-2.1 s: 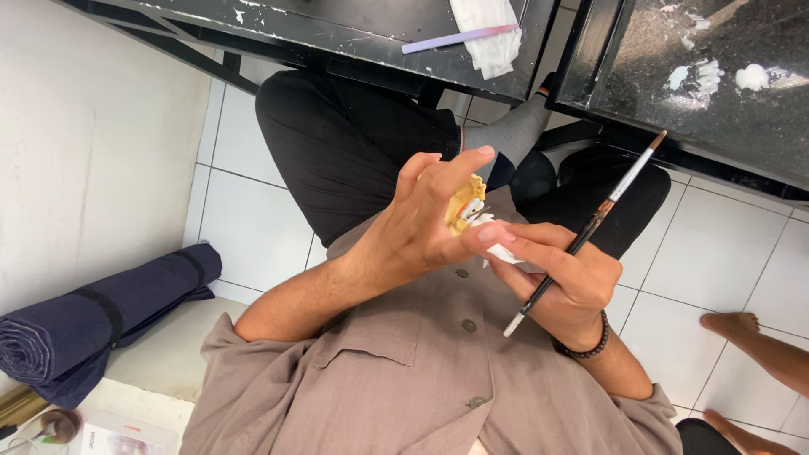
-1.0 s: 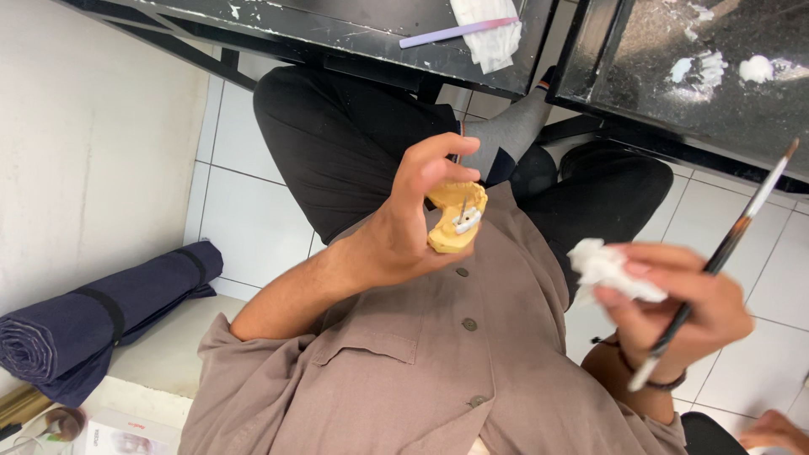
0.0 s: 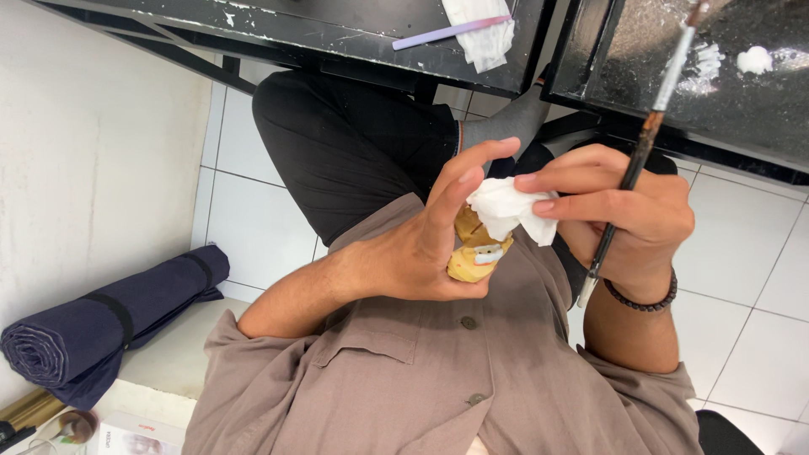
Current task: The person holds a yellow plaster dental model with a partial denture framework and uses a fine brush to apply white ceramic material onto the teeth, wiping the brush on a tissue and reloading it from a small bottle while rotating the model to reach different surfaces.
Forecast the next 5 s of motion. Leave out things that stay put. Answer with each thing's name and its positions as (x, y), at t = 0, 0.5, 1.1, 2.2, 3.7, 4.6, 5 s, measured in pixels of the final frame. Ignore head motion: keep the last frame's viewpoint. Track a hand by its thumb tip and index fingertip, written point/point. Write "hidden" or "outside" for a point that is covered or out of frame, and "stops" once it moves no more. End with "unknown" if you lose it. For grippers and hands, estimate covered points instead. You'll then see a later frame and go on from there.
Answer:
yellow plaster dental model with white teeth: (478, 249) (471, 218) (345, 165) (446, 164) (422, 147) (427, 147) (437, 162)
fine black-handled brush: (640, 155) (607, 133) outside (460, 149) (462, 132) (463, 130) (469, 133)
crumpled white tissue: (512, 207) (500, 159) outside stops
left hand: (493, 265)/(472, 176) (487, 241)/(446, 120) (375, 181)/(284, 88) (440, 179)/(442, 147) (415, 193)/(394, 140) (427, 195)/(426, 170) (421, 233)/(401, 94)
right hand: (550, 184)/(557, 193) (519, 155)/(536, 158) outside (451, 212)/(421, 141) (414, 209)/(417, 117) (415, 204)/(420, 115) (425, 213)/(429, 113)

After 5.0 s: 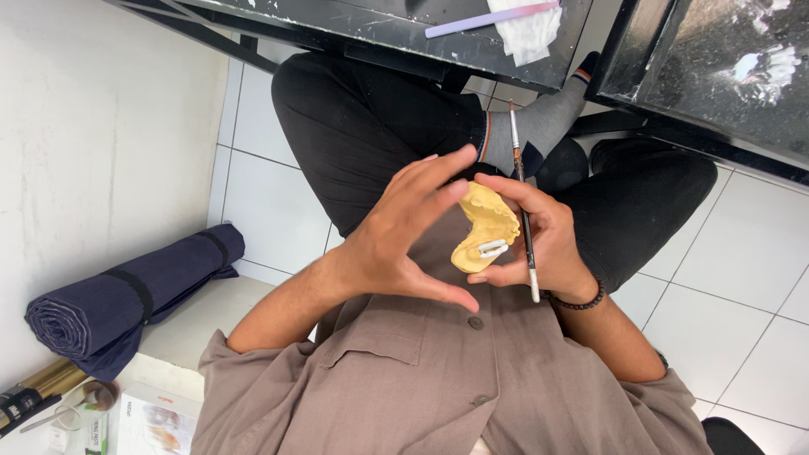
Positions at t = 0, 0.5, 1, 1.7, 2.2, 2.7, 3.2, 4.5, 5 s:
yellow plaster dental model with white teeth: (487, 229) (475, 241) (479, 263) (481, 368) (481, 411) (488, 382) (478, 371) (422, 332) (323, 144)
fine black-handled brush: (523, 202) (510, 203) (516, 226) (519, 333) (532, 372) (539, 356) (540, 352) (708, 301) outside
left hand: (472, 311)/(467, 194) (470, 298)/(491, 201) (480, 330)/(493, 215) (477, 424)/(501, 370) outside/(500, 409) (472, 436)/(510, 380) (469, 423)/(488, 381) (428, 368)/(407, 323) (342, 207)/(265, 84)
right hand: (472, 280)/(481, 177) (472, 282)/(461, 193) (488, 313)/(463, 207) (496, 418)/(469, 283) outside/(481, 328) (487, 429)/(488, 305) (479, 414)/(494, 289) (761, 340)/(666, 202) unknown

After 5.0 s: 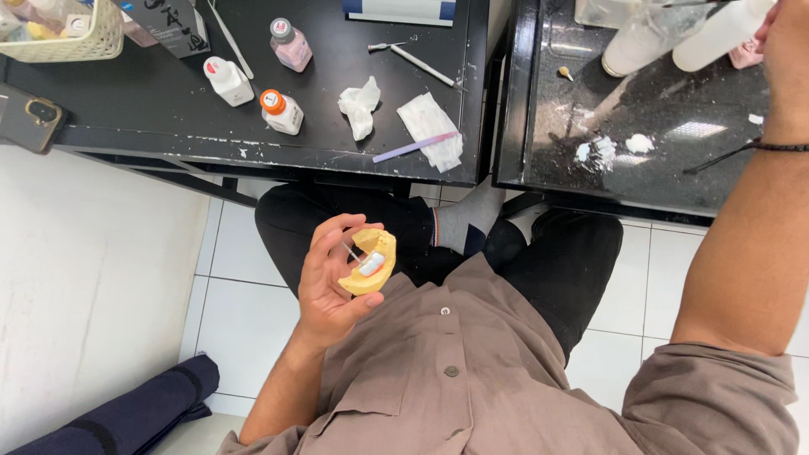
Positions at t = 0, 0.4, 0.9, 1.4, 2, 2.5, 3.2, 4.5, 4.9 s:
yellow plaster dental model with white teeth: (370, 260) (350, 201) (349, 188) (386, 202) (439, 248) (443, 261) (342, 249) (414, 270) (456, 285)
fine black-handled brush: (720, 3) outside (450, 134) (545, 195) (568, 348) (602, 329) (460, 144) (595, 321) (600, 385)
left hand: (383, 300)/(339, 233) (364, 242)/(313, 171) (365, 229)/(312, 156) (414, 243)/(360, 176) (478, 283)/(445, 262) (479, 289)/(448, 278) (385, 271)/(316, 256) (457, 299)/(410, 281) (492, 316)/(465, 305)
right hand: outside outside (444, 138)/(441, 125) (525, 183)/(530, 174) (498, 319)/(514, 305) (535, 273)/(557, 271) (437, 126)/(443, 126) (560, 315)/(558, 299) (525, 348)/(540, 342)

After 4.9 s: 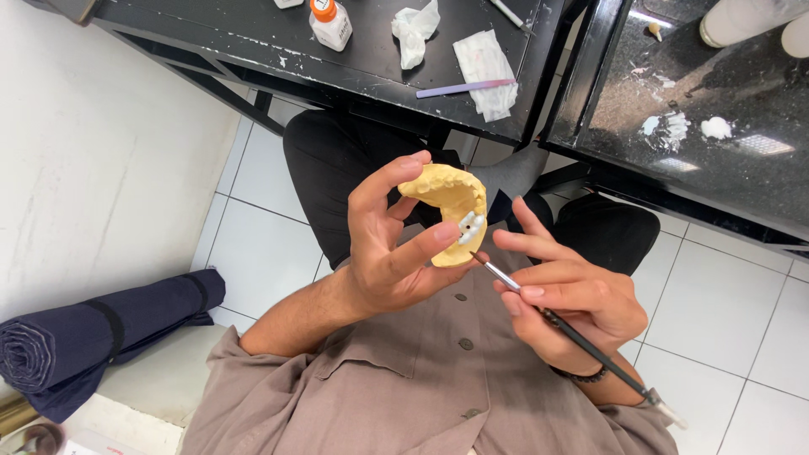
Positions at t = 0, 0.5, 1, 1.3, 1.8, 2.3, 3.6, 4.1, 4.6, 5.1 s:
fine black-handled brush: (578, 339) (551, 360) (551, 361) (551, 360) (555, 359) (563, 361) (577, 363) stops
left hand: (485, 256)/(457, 228) (486, 259)/(469, 252) (484, 259)/(469, 255) (485, 259)/(467, 255) (479, 258)/(467, 257) (481, 256)/(469, 261) (476, 259)/(473, 266) stops
right hand: (511, 292)/(527, 284) (489, 299)/(517, 293) (490, 300)/(516, 293) (491, 299)/(517, 292) (493, 294)/(518, 288) (497, 295)/(521, 289) (509, 296)/(529, 292) stops

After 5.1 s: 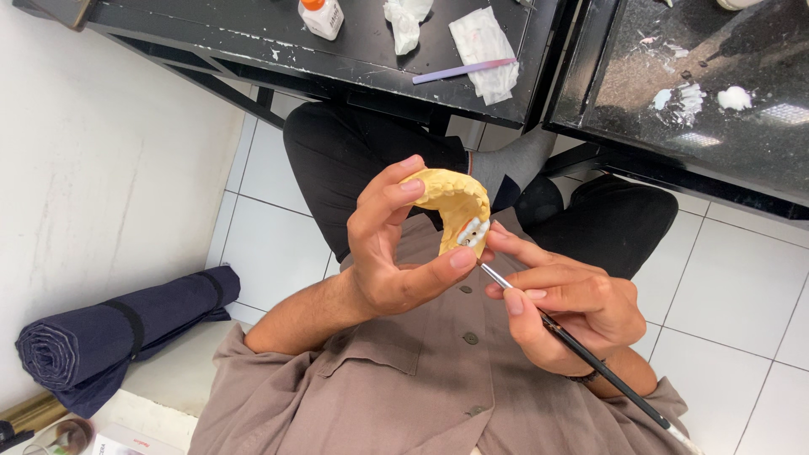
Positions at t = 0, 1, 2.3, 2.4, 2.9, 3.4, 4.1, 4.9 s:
yellow plaster dental model with white teeth: (458, 212) (456, 212) (455, 213) (457, 215) (464, 223) (464, 223) (423, 159) (404, 89)
fine black-handled brush: (588, 359) (579, 357) (579, 355) (580, 355) (619, 343) (675, 311) hidden hidden
left hand: (482, 245)/(474, 257) (477, 245)/(471, 258) (479, 245)/(472, 257) (473, 245)/(472, 258) (487, 273)/(465, 217) (459, 269)/(459, 177) (430, 195)/(420, 114) (413, 124)/(392, 46)
right hand: (514, 287)/(535, 286) (508, 288)/(530, 285) (507, 287)/(528, 284) (508, 286)/(526, 284) (560, 288)/(580, 285) (624, 268)/(636, 259) (773, 51)/(768, 49) unknown

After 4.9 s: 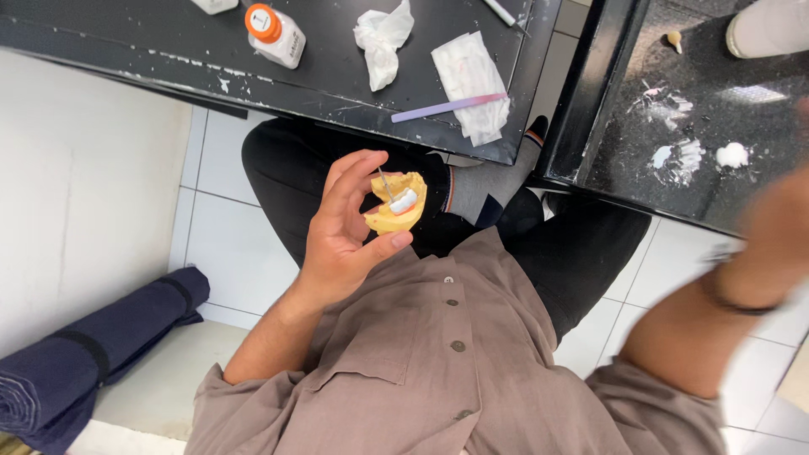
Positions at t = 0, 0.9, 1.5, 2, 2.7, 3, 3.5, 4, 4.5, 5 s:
yellow plaster dental model with white teeth: (397, 205) (366, 228) (418, 294) (484, 347) (506, 363) (506, 355) (518, 380) (508, 379) (508, 406) (501, 420)
fine black-handled brush: hidden (489, 124) (549, 365) (570, 430) (589, 449) outside (612, 452) (652, 453) (675, 437) outside
left hand: (409, 240)/(382, 159) (380, 264)/(351, 186) (428, 337)/(407, 258) (489, 388)/(475, 319) (510, 403)/(507, 343) (522, 383)/(535, 397) (517, 418)/(523, 344) (504, 419)/(522, 347) (492, 441)/(533, 385) outside/(535, 444)

